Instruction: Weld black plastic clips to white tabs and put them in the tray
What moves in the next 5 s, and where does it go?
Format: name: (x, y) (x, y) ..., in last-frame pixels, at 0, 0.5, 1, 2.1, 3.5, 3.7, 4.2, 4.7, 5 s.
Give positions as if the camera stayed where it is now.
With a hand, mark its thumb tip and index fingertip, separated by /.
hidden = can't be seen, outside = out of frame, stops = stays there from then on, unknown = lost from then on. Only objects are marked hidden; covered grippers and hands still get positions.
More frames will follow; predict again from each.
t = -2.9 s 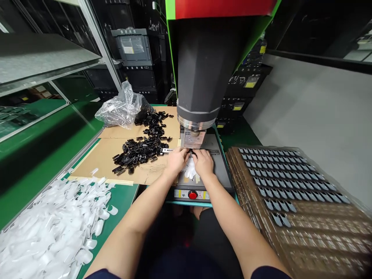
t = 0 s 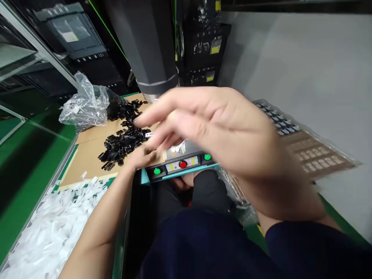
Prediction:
black clip with white tab: hidden (169, 128) (165, 128) (174, 161) (188, 172) (226, 154) (263, 157) (265, 157) (261, 155)
black clip with white tab: hidden (178, 126) (177, 125) (180, 160) (193, 174) (233, 158) (270, 157) (274, 156) (270, 157)
right hand: (214, 113)/(195, 121) (175, 129)/(176, 123) (177, 127)/(176, 126) (179, 165)/(181, 159) (191, 178)/(189, 169) (229, 159)/(229, 155) (263, 158)/(266, 158) (274, 158)/(278, 151) (268, 156)/(271, 152)

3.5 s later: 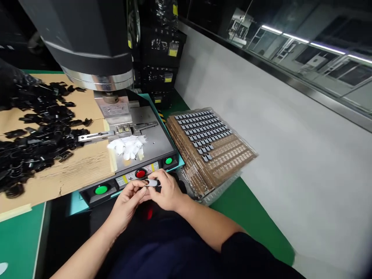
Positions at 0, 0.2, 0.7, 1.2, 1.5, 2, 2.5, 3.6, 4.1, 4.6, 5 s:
black clip with white tab: (148, 183) (188, 157) (214, 155) stops
black clip with white tab: (154, 183) (193, 159) (217, 154) (220, 152) (217, 153) stops
left hand: (145, 188)/(145, 185) (148, 189)/(149, 188) (149, 190)/(150, 190) (151, 192)/(152, 192) (151, 192)/(152, 194) (139, 180)/(139, 180) (132, 157)/(136, 149) (129, 155)/(126, 155) (132, 151)/(126, 152) (123, 152)/(122, 153) (117, 137)/(120, 137)
right hand: (151, 187)/(148, 178) (189, 159)/(189, 156) (213, 155)/(215, 154) (220, 154)/(222, 148) (216, 152)/(217, 149) (178, 152)/(175, 148) (142, 150)/(144, 146) (149, 145)/(145, 144) (148, 145)/(144, 144) (149, 145)/(145, 143) (137, 132)/(133, 130)

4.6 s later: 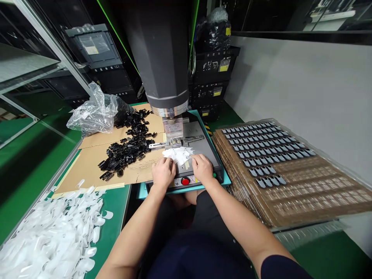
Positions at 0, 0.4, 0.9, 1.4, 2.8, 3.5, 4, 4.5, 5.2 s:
white plastic tab: hidden (170, 148) (171, 144) (173, 140) (173, 140) hidden hidden hidden hidden
white plastic tab: hidden (183, 145) (180, 142) (177, 140) (177, 140) hidden hidden hidden hidden
black plastic clip: hidden hidden hidden hidden (165, 146) (174, 142) (174, 141) hidden hidden
left hand: (173, 162)/(172, 163) (171, 150)/(172, 150) (176, 146)/(175, 146) (165, 153)/(164, 148) (165, 149)/(166, 146) (175, 147)/(172, 138) (156, 186)/(161, 166) (171, 170)/(163, 154) (178, 161)/(169, 149)
right hand: (194, 159)/(190, 157) (185, 147)/(182, 145) (181, 146)/(176, 141) (182, 147)/(177, 140) (183, 142)/(182, 139) (182, 145)/(180, 137) (213, 174)/(208, 162) (195, 162)/(196, 150) (188, 155)/(190, 144)

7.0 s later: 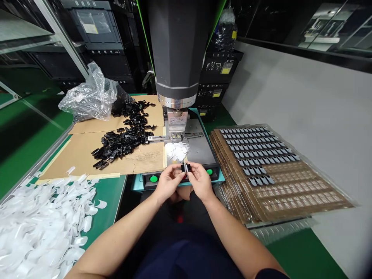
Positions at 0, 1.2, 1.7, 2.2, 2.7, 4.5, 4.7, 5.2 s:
white plastic tab: (185, 167) (180, 171) (184, 176) (184, 176) (184, 176) hidden hidden hidden
white plastic tab: (187, 167) (193, 170) (195, 172) hidden hidden (201, 141) stops
black plastic clip: (188, 167) (191, 169) (194, 172) (195, 171) (194, 172) (202, 141) stops
left hand: (186, 173)/(183, 167) (180, 170)/(183, 163) (183, 174)/(186, 167) (183, 174)/(186, 168) (183, 174)/(186, 168) (73, 128)/(66, 128) (150, 155)/(149, 152) (177, 159)/(174, 157)
right hand: (187, 172)/(188, 164) (194, 169)/(191, 162) (193, 173)/(192, 166) (194, 173)/(197, 173) (194, 175)/(197, 174) (201, 143)/(202, 137) (198, 148)/(195, 142) (181, 158)/(178, 155)

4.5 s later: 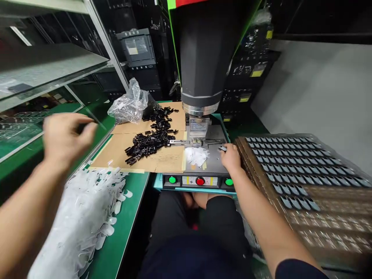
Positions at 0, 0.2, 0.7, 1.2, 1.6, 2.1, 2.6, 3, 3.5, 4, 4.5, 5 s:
white plastic tab: hidden hidden hidden hidden (187, 149) (191, 145) (193, 141) stops
white plastic tab: hidden hidden hidden (207, 157) (208, 149) (203, 144) (198, 140) stops
black plastic clip: hidden hidden hidden hidden hidden hidden hidden (129, 158) (162, 161) (166, 161) (167, 159) (168, 155)
black plastic clip: hidden hidden hidden hidden hidden hidden hidden (132, 160) (164, 161) (169, 161) (170, 155) (200, 144)
left hand: (116, 132)/(111, 131) (170, 158)/(170, 156) (195, 165)/(193, 163) (193, 163)/(191, 165) (188, 153)/(190, 153) (195, 145)/(195, 146) (172, 151)/(173, 147) (135, 160)/(130, 157) (164, 164)/(163, 160) (172, 164)/(169, 160) (171, 162)/(170, 160) (171, 158)/(170, 158)
right hand: (222, 151)/(223, 145) (217, 156)/(215, 150) (200, 165)/(196, 161) (207, 157)/(206, 159) (210, 151)/(207, 148) (199, 145)/(197, 142) (204, 156)/(202, 150) (204, 159)/(202, 153) (199, 162)/(195, 156) (177, 161)/(172, 158) (174, 157)/(173, 155) (200, 146)/(199, 142)

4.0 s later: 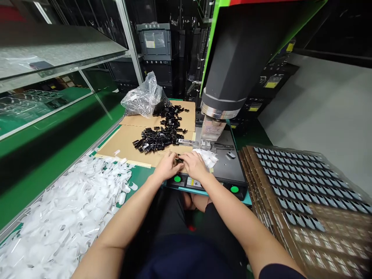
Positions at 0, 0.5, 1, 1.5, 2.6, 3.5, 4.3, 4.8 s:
black plastic clip: (177, 160) (177, 158) (179, 154) (191, 147) (207, 146) (207, 146) (207, 146) (205, 143)
black plastic clip: (180, 160) (181, 155) (214, 148) (212, 144) (212, 147) (212, 147) (212, 147) (215, 144)
left hand: (180, 163)/(178, 158) (179, 161)/(179, 159) (180, 157)/(178, 157) (190, 150)/(190, 149) (182, 175)/(185, 158) (180, 179)/(183, 161) (201, 157)/(201, 149) (208, 145)/(208, 143)
right hand: (186, 161)/(181, 158) (183, 156)/(181, 154) (211, 150)/(210, 146) (210, 149)/(208, 144) (235, 181)/(234, 171) (236, 190)/(236, 177) (216, 158)/(216, 149) (210, 145)/(212, 142)

